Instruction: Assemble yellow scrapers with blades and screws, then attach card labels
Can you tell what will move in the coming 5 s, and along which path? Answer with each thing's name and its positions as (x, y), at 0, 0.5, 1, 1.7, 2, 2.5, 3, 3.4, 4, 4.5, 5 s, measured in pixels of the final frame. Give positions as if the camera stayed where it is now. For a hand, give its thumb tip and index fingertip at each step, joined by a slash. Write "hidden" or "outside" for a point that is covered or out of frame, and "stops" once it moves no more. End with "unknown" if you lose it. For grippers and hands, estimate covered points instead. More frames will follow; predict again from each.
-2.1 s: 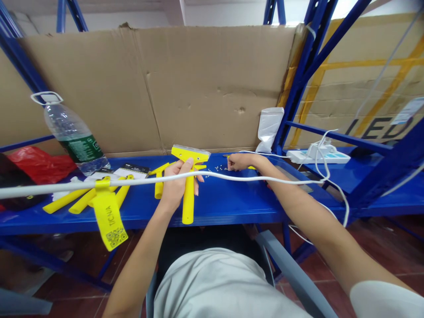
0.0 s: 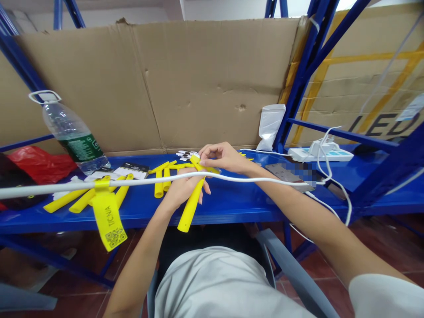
yellow scraper with blade: (197, 186) (197, 185) (198, 185) (198, 184) (198, 184) (198, 185) (198, 186) (198, 188) (199, 189) (199, 189) (197, 176)
small metal screw: hidden hidden hidden hidden hidden hidden (213, 141) (201, 165) (200, 165) hidden hidden
left hand: (211, 171)/(209, 185) (209, 169)/(208, 185) (210, 170)/(210, 181) (210, 169)/(207, 185) (211, 169)/(207, 185) (209, 169)/(206, 187) (210, 170)/(210, 182) (213, 173)/(211, 183) (214, 174)/(208, 191) (212, 174)/(209, 189) (208, 173)/(202, 167)
right hand: (200, 165)/(202, 163) (207, 151)/(209, 153) (230, 166)/(229, 167) (231, 167)/(227, 166) (231, 166)/(228, 167) (229, 167)/(231, 167) (212, 143)/(215, 144) (201, 168)/(205, 168) (199, 169)/(202, 165) (200, 169)/(200, 159) (201, 161)/(207, 163)

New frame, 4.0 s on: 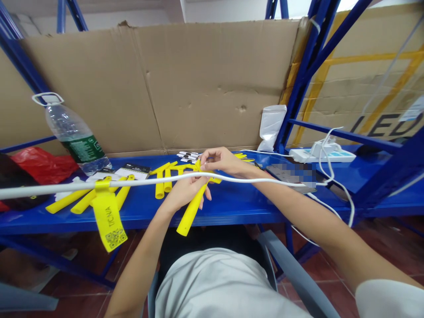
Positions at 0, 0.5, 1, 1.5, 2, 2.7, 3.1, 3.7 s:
yellow scraper with blade: (200, 190) (200, 190) (198, 177) (203, 168) (196, 166) (189, 169) (190, 171) (187, 165)
left hand: (215, 175)/(209, 192) (213, 175)/(210, 190) (209, 174)/(203, 168) (200, 178)/(217, 163) (201, 170)/(207, 152) (199, 164)/(196, 145) (199, 164)/(196, 145) (189, 155)/(190, 141)
right hand: (200, 169)/(203, 166) (201, 170)/(201, 159) (202, 162)/(208, 164) (205, 158)/(210, 159) (229, 162)/(225, 163) (230, 168)/(224, 170) stops

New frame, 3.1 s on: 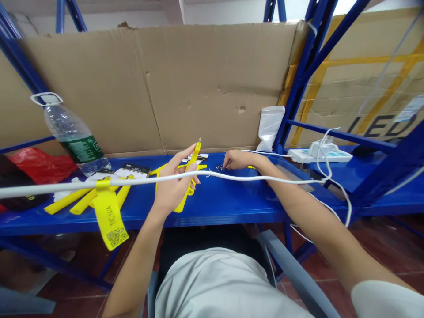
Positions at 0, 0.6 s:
left hand: (199, 164)/(197, 145) (189, 155)/(191, 141)

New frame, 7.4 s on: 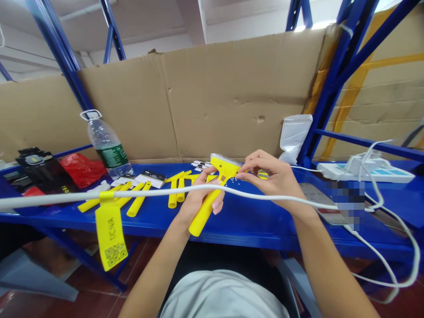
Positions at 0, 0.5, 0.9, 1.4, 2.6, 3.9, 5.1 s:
left hand: (223, 179)/(219, 171) (222, 180)/(219, 171) (221, 180)/(218, 170) (222, 179)/(218, 169) (222, 179)/(219, 168) (221, 179)/(215, 167) (212, 175)/(207, 156)
right hand: (235, 175)/(239, 174) (235, 175)/(238, 174) (235, 175)/(239, 174) (233, 171)/(238, 172) (237, 173)/(240, 175) (237, 170)/(244, 163) (247, 182)/(243, 183)

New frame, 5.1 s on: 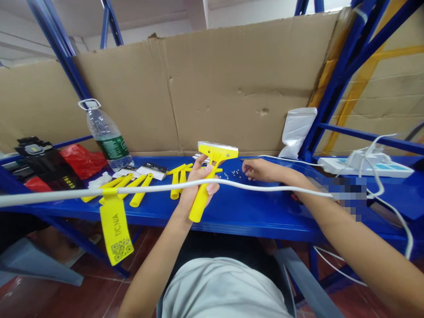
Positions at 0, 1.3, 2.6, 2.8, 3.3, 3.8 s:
yellow scraper with blade: (209, 177) (221, 185) stops
left hand: (215, 165)/(210, 148) (236, 175)/(227, 165) (239, 181)/(231, 168) (239, 181)/(231, 168) (240, 181)/(231, 169) (236, 179)/(230, 167)
right hand: (248, 175)/(244, 176) (238, 163)/(232, 164) (231, 168)/(236, 166) (231, 167)/(238, 167) (231, 167)/(238, 164) (236, 161)/(242, 156)

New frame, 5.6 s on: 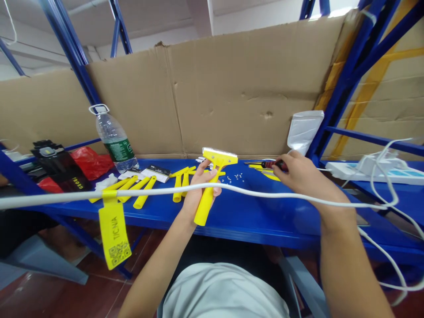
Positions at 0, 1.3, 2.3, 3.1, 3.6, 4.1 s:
red and black screwdriver: (276, 164) (277, 157) (285, 155) (285, 154) stops
left hand: (218, 169)/(213, 158) (215, 166)/(207, 159) (229, 173)/(216, 165) (222, 170)/(212, 163) stops
right hand: (273, 166)/(275, 169) (272, 159)/(273, 153) (275, 161)/(292, 142) (271, 161)/(291, 140) (270, 160)/(292, 134) (264, 167)/(292, 133)

